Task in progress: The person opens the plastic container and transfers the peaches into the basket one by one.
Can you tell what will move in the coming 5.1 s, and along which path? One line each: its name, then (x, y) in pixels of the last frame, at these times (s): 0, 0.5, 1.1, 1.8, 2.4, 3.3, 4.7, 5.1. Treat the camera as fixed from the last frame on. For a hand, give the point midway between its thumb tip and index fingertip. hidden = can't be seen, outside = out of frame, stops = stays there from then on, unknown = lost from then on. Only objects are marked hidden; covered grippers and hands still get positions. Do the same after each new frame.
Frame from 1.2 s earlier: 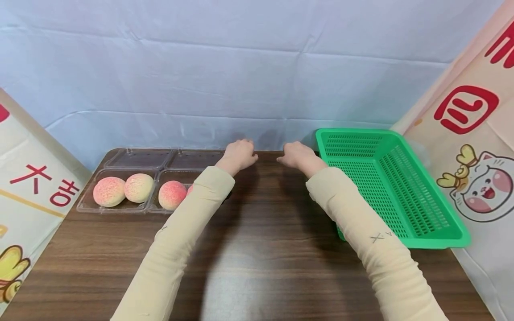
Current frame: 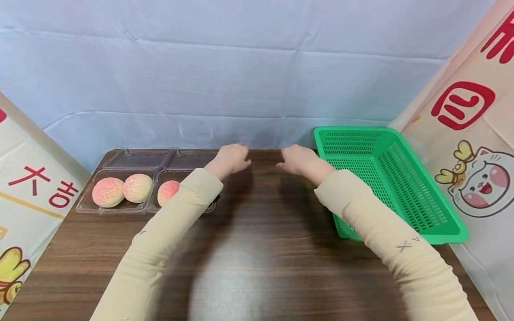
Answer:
left hand: (255, 155) (254, 160) (252, 160) (247, 163) (247, 163) (243, 162) (237, 171) (234, 173)
right hand: (286, 164) (291, 163) (301, 165) (309, 166) (319, 168) (329, 171) (349, 176) (356, 178)

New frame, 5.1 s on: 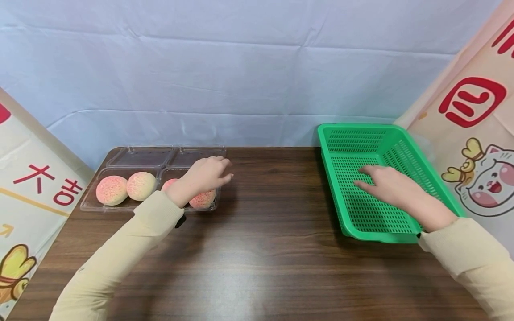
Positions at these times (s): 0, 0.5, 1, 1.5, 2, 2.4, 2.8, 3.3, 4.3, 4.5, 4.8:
left hand: (237, 171) (234, 174) (231, 177) (227, 178) (225, 178) (222, 180) (220, 181) (217, 181) (215, 185) stops
right hand: (361, 177) (370, 178) (377, 180) (388, 182) (395, 183) (402, 181) (415, 181) (427, 183) (442, 186) (443, 187) (446, 189)

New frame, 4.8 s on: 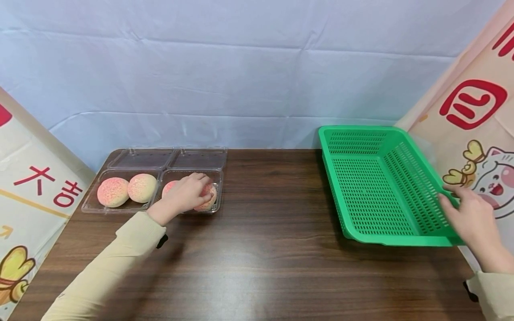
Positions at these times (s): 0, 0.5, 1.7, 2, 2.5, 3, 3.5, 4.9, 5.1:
right hand: (447, 191) (454, 193) (456, 199) stops

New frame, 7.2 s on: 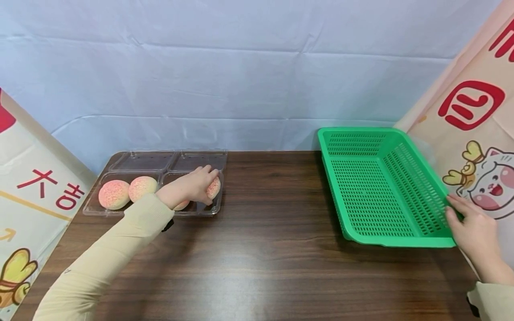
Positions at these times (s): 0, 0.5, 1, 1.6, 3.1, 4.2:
pink and yellow peach: (209, 187) (210, 187) (212, 187) (213, 186) (221, 185) (227, 184)
left hand: (222, 188) (223, 187) (225, 187) (227, 186) (234, 185) (241, 185)

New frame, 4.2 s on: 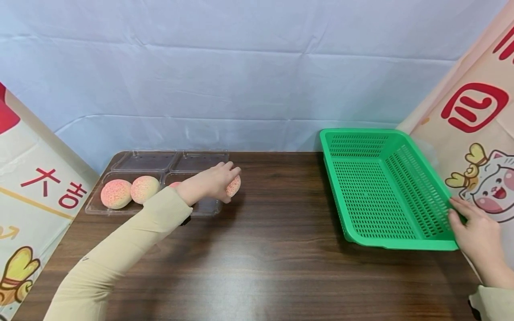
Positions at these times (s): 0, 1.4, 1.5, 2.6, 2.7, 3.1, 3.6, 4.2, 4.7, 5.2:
pink and yellow peach: (229, 185) (238, 186) (239, 186) (246, 188) (247, 188) (250, 189) (252, 189) (257, 189) (260, 189) (264, 190)
left hand: (242, 186) (251, 187) (251, 187) (258, 189) (259, 189) (262, 190) (265, 190) (269, 191) (273, 191) (275, 191)

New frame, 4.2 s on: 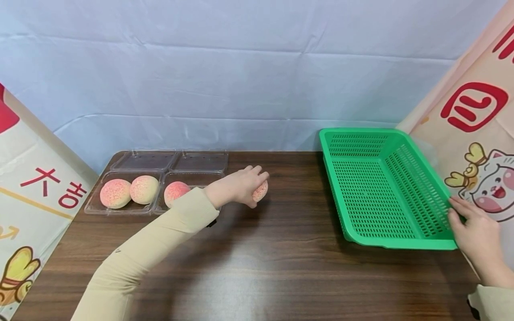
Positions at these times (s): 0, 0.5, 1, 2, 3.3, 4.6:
pink and yellow peach: (256, 189) (260, 189) (263, 189) (271, 189) (279, 189) (292, 191)
left hand: (269, 191) (272, 191) (275, 191) (283, 191) (291, 191) (303, 194)

